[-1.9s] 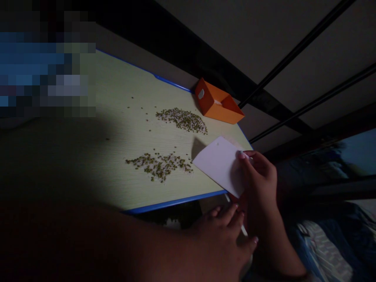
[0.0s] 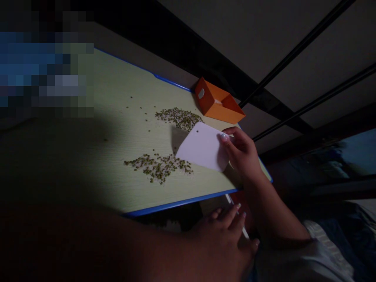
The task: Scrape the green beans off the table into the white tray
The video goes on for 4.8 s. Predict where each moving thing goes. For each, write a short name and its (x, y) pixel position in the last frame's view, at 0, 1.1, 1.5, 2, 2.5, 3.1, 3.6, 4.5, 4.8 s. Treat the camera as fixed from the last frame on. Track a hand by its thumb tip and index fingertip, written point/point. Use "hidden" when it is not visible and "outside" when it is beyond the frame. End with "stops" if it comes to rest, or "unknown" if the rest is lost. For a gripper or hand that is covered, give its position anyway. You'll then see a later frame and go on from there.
white plastic scraper: (203, 146) (210, 146) (212, 159) (226, 164) (229, 161) (231, 166) (235, 171) (245, 159) (220, 180)
left hand: (252, 266)/(257, 245) (255, 270)/(258, 246) (253, 267)/(258, 244) (253, 270)/(257, 244) (252, 269)/(258, 245) (249, 276)/(258, 244) (254, 275)/(259, 243) (251, 272)/(258, 243) (251, 272)/(254, 245)
right hand: (219, 135)/(221, 140) (230, 140)/(229, 141) (231, 148)/(229, 149) (247, 154)/(246, 155) (250, 153)/(249, 157) (251, 158)/(251, 162) (256, 164)/(254, 164) (264, 154)/(262, 156) (245, 167)/(242, 166)

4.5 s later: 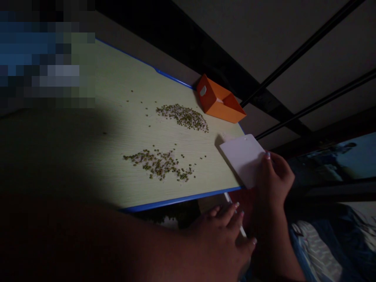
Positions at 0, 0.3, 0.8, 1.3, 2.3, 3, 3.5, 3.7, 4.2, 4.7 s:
white plastic scraper: (244, 158) (219, 178) (233, 166) (246, 167) (242, 168) (240, 166) (240, 166) (240, 166) (227, 161) (232, 163)
right hand: (264, 154)/(261, 156) (245, 165)/(242, 165) (252, 159)/(249, 160) (269, 162)/(266, 163) (264, 163)/(260, 163) (261, 161)/(258, 163) (261, 160)/(258, 161) (261, 161)/(258, 161) (251, 153)/(247, 154) (255, 156)/(252, 158)

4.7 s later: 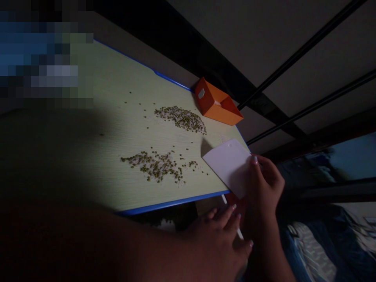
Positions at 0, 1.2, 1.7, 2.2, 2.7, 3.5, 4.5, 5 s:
white plastic scraper: (229, 165) (225, 170) (225, 163) (241, 153) (212, 140) (219, 152) (222, 162) (223, 162)
left hand: (246, 268)/(252, 245) (244, 272)/(252, 244) (245, 267)/(252, 244) (245, 260)/(252, 244) (245, 257)/(252, 246) (245, 264)/(250, 245) stops
right hand: (252, 159)/(248, 160) (248, 163)/(245, 164) (245, 156)/(242, 157) (259, 150)/(257, 150) (228, 133)/(226, 132) (237, 144)/(234, 141) (239, 152)/(237, 150) (240, 152)/(237, 150)

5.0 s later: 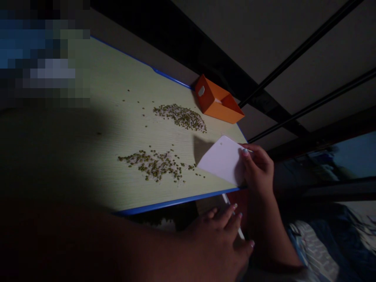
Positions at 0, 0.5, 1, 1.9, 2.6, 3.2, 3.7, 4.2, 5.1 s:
white plastic scraper: (223, 161) (221, 157) (221, 159) (223, 163) (221, 163) (220, 161) (217, 160) (215, 158) (207, 150)
left hand: (247, 267)/(252, 245) (246, 266)/(252, 246) (247, 265)/(252, 245) (242, 273)/(252, 244) (245, 268)/(253, 245) (245, 274)/(253, 247) (245, 275)/(254, 246) (244, 273)/(253, 246) (245, 267)/(252, 247)
right hand: (241, 150)/(238, 148) (238, 147)/(236, 145) (237, 148)/(236, 146) (241, 153)/(239, 151) (239, 153)/(238, 151) (239, 151)/(238, 149) (236, 149)/(235, 148) (233, 147)/(232, 145) (225, 138)/(222, 136)

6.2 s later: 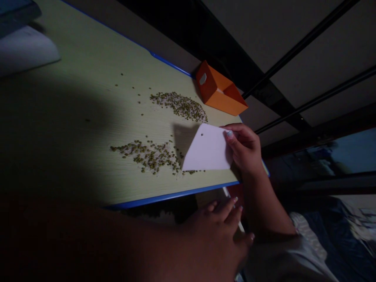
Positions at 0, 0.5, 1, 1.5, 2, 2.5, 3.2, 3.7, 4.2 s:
white plastic scraper: (207, 149) (210, 151) (207, 159) (211, 156) (211, 161) (207, 158) (203, 163) (226, 158) (220, 192)
left hand: (246, 267)/(252, 238) (238, 281)/(253, 239) (241, 269)/(253, 239) outside/(253, 237) (234, 276)/(252, 238) (241, 271)/(253, 238) (238, 277)/(252, 238) (243, 263)/(251, 238) (244, 261)/(245, 238)
right hand: (225, 134)/(221, 132) (226, 135)/(223, 133) (220, 141)/(218, 139) (226, 142)/(223, 139) (224, 144)/(222, 142) (222, 142)/(219, 139) (218, 146)/(215, 144) (248, 149)/(249, 149) (238, 201)/(234, 205)

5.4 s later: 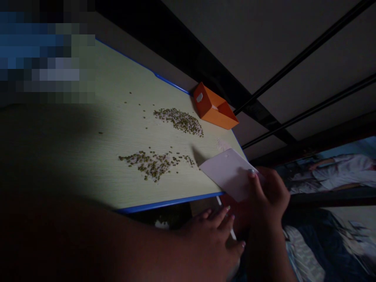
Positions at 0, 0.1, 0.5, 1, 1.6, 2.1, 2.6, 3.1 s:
white plastic scraper: (229, 173) (229, 175) (227, 164) (225, 168) (224, 172) (222, 168) (222, 172) (216, 167)
right hand: (248, 173)/(250, 175) (249, 173)/(250, 176) (245, 164)/(247, 165) (244, 168)/(246, 169) (243, 174)/(246, 174) (242, 169)/(243, 170) (243, 171)/(243, 172) (235, 166)/(236, 167)

